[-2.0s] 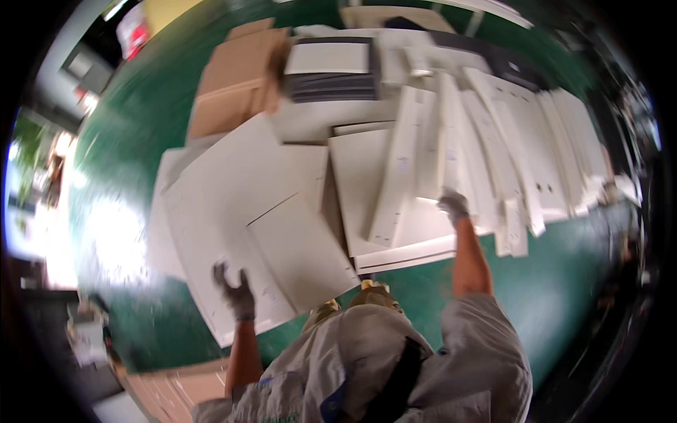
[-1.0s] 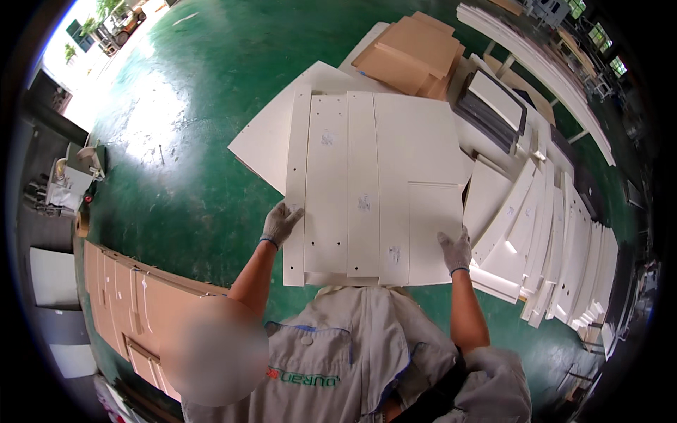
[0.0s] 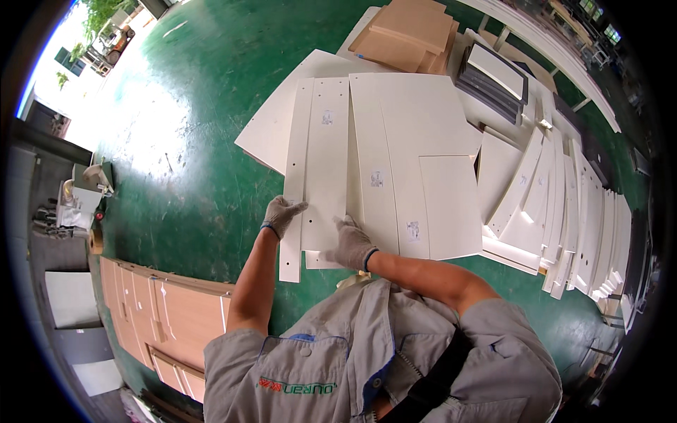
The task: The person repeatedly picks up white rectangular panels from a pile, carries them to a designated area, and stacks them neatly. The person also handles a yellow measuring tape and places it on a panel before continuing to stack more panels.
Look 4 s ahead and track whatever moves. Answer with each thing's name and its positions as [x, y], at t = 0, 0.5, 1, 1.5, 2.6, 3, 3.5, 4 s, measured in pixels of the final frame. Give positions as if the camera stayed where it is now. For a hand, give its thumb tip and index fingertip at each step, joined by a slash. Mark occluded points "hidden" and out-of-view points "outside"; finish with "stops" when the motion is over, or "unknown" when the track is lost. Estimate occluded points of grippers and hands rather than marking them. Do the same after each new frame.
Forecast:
wide white plank with holes: [327, 171] [341, 158] [517, 199] [558, 226] [560, 202] stops
narrow white plank with holes: [516, 182] [516, 182] [516, 182] [516, 182] [460, 160] [357, 168] [345, 172] [345, 175]
left hand: [305, 204]/[295, 203] [310, 199]/[306, 195] [329, 195]/[311, 193] [370, 206]/[348, 191] [452, 240]/[432, 231] [377, 245]/[358, 235] [360, 220]/[319, 202] [352, 214]/[323, 193]
right hand: [326, 252]/[340, 216] [334, 213]/[336, 208] [490, 257]/[490, 260] [535, 270]/[537, 279] [526, 227]/[530, 218] [487, 212]/[493, 199] [441, 195]/[450, 174] [460, 188]/[470, 181]

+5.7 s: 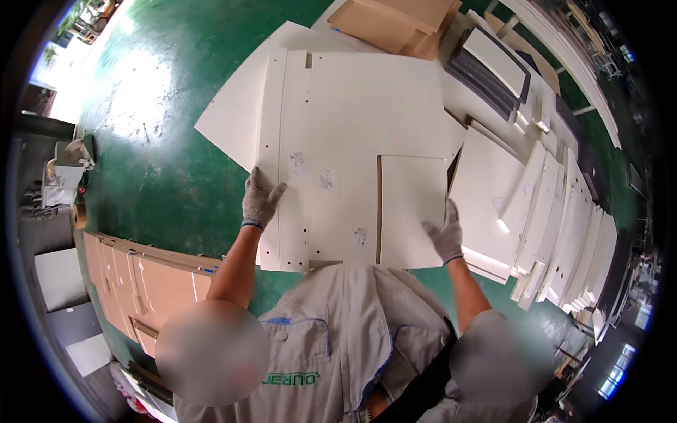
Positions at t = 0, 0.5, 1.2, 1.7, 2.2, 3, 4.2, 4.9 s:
stack of white panels: [354, 159] [355, 162] [356, 163] [355, 171] [351, 210] [345, 219] [332, 407] outside
white plank with label: [327, 164] [327, 162] [328, 163] [329, 176] [328, 223] [322, 255] outside outside
narrow white plank with holes: [294, 161] [295, 160] [295, 163] [296, 177] [296, 227] [293, 266] outside outside
left hand: [284, 185]/[255, 166] [283, 183]/[254, 166] [270, 190]/[258, 185] [267, 209]/[278, 214] [269, 266]/[279, 271] [269, 238]/[273, 239] outside outside
right hand: [426, 223]/[450, 199] [416, 226]/[446, 202] [428, 214]/[445, 206] [433, 225]/[432, 225] [434, 265]/[432, 260] [431, 203]/[431, 200] [308, 395]/[317, 385] [347, 419]/[350, 406]

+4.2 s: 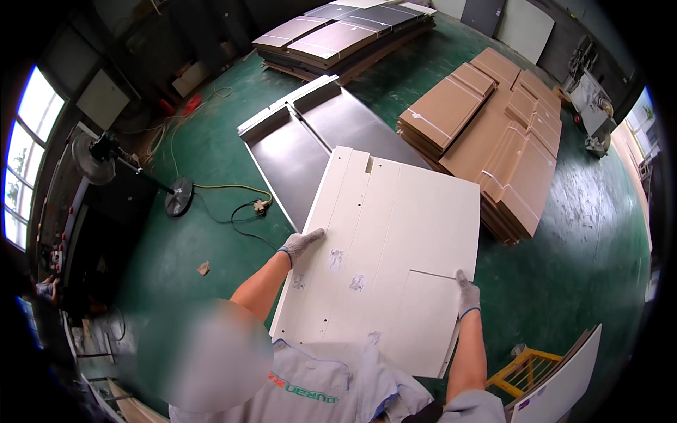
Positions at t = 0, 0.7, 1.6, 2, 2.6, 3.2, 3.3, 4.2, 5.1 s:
stack of white panels: [386, 254] [334, 226] [307, 196] [315, 198] [313, 201] [308, 200] [305, 199] [300, 175] [300, 175]
white plank with label: [362, 259] [290, 200] [263, 157] [266, 159] [266, 156] [269, 155] [271, 148] stops
narrow white plank with holes: [336, 252] [276, 184] [254, 144] [257, 144] [257, 142] [261, 141] stops
white packing strap: hidden hidden hidden hidden hidden hidden hidden [306, 128] [321, 122]
left hand: [321, 232]/[315, 241] [244, 202]/[241, 213] [226, 159]/[225, 170] [210, 182]/[217, 189] [224, 168]/[227, 177] [223, 167]/[227, 174] [221, 167]/[224, 174] [285, 117]/[289, 115] [285, 92]/[289, 89]
right hand: [459, 270]/[460, 289] [371, 268]/[371, 277] [301, 238]/[305, 248] [304, 239]/[309, 250] [285, 263]/[287, 272] [283, 266]/[286, 272] [311, 261]/[314, 268] [319, 139]/[325, 131] [385, 186]/[396, 182]

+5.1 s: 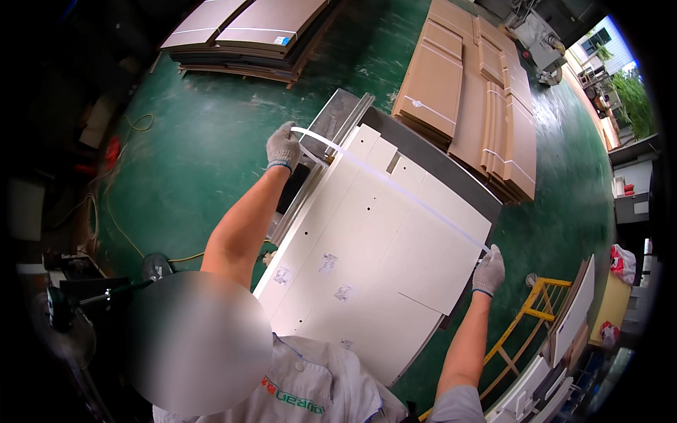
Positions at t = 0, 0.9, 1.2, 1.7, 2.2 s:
white plank with label: [365, 254] [364, 261] [363, 266] [347, 266] [352, 270]
narrow white plank with holes: [341, 241] [337, 245] [337, 249] [320, 251] [325, 254]
white packing strap: [394, 187] [411, 207] stops
left hand: [294, 132]/[296, 125] [304, 247]/[291, 220] [306, 242]/[293, 214] [257, 306]/[276, 302] [256, 296]/[265, 291]
right hand: [490, 255]/[495, 245] [464, 267]/[466, 273] [461, 267]/[470, 273] [390, 363]/[391, 358] [392, 364]/[387, 359]

